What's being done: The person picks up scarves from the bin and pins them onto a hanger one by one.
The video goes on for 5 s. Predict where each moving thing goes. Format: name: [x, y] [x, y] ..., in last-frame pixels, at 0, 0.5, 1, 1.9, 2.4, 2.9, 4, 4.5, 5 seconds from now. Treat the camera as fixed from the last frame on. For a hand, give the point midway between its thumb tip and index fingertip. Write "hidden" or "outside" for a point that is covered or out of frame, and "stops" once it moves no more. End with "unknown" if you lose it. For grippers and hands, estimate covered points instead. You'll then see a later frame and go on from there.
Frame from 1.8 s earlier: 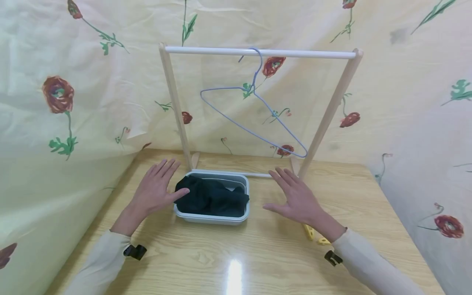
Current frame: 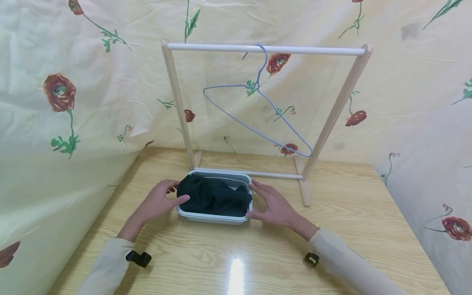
left hand: [193, 191] [197, 193] [198, 190] [199, 180] [193, 183] [191, 189] [199, 181] [200, 188] [200, 205]

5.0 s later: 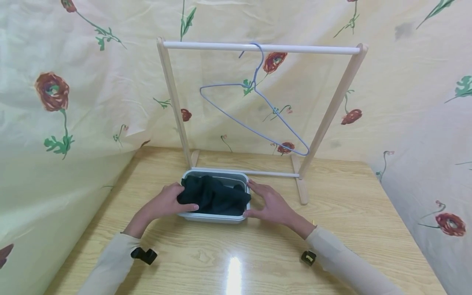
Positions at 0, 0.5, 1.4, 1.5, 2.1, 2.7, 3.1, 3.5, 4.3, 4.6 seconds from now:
dark green scarf: [212, 196] [212, 194] [213, 195] [213, 195] [213, 193] [211, 191] [211, 189] [210, 186] [207, 178] [205, 178]
left hand: [197, 204] [204, 191] [206, 197] [205, 196] [206, 191] [208, 183] [209, 178] [209, 173] [202, 159] [201, 160]

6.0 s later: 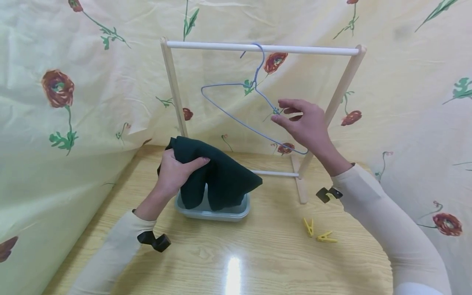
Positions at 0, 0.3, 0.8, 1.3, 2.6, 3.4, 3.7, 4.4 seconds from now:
dark green scarf: [211, 174] [211, 174] [210, 174] [210, 174] [214, 174] [217, 177] [219, 174] [227, 171]
blue wire hanger: [254, 102] [254, 102] [256, 101] [261, 90] [255, 114] [247, 134] [243, 140] [237, 147]
left hand: [211, 156] [212, 156] [212, 157] [211, 157] [212, 157] [213, 159] [214, 154] [227, 154]
right hand: [283, 109] [282, 110] [285, 110] [293, 99] [295, 126] [285, 144] [280, 150] [274, 156]

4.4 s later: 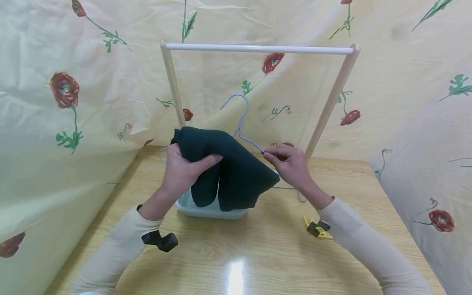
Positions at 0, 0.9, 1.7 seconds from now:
dark green scarf: [224, 167] [225, 171] [225, 178]

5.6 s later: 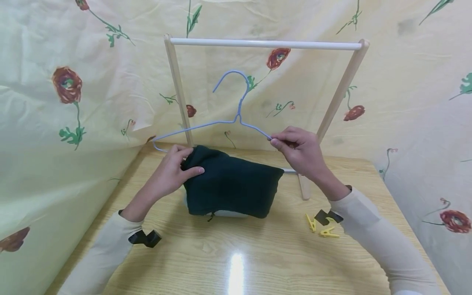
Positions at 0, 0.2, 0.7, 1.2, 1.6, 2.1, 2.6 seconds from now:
dark green scarf: [230, 184] [231, 183] [230, 175] [231, 172] [235, 171] stops
blue wire hanger: [235, 133] [236, 131] [235, 119] [233, 110] stops
left hand: [206, 159] [205, 160] [200, 150] [194, 152] [204, 153] [205, 151] [249, 150]
right hand: [279, 141] [280, 139] [279, 129] [281, 118] stops

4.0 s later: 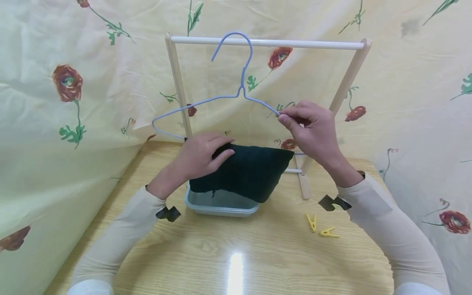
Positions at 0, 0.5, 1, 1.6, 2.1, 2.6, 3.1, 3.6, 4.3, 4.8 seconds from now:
dark green scarf: [239, 171] [240, 174] [233, 172] [233, 177] [230, 174] [230, 174] [236, 173] [237, 178] [239, 181] [240, 182]
blue wire hanger: [239, 109] [242, 110] [238, 111] [232, 114] [230, 114] [228, 114] [227, 113] [227, 115] [233, 117] [235, 120]
left hand: [242, 149] [220, 146] [218, 139] [245, 160] [269, 156] [267, 151] [281, 157] [279, 161] [249, 161] [240, 163]
right hand: [287, 117] [289, 117] [283, 119] [278, 122] [277, 120] [274, 123] [274, 120] [274, 121] [280, 123] [283, 124]

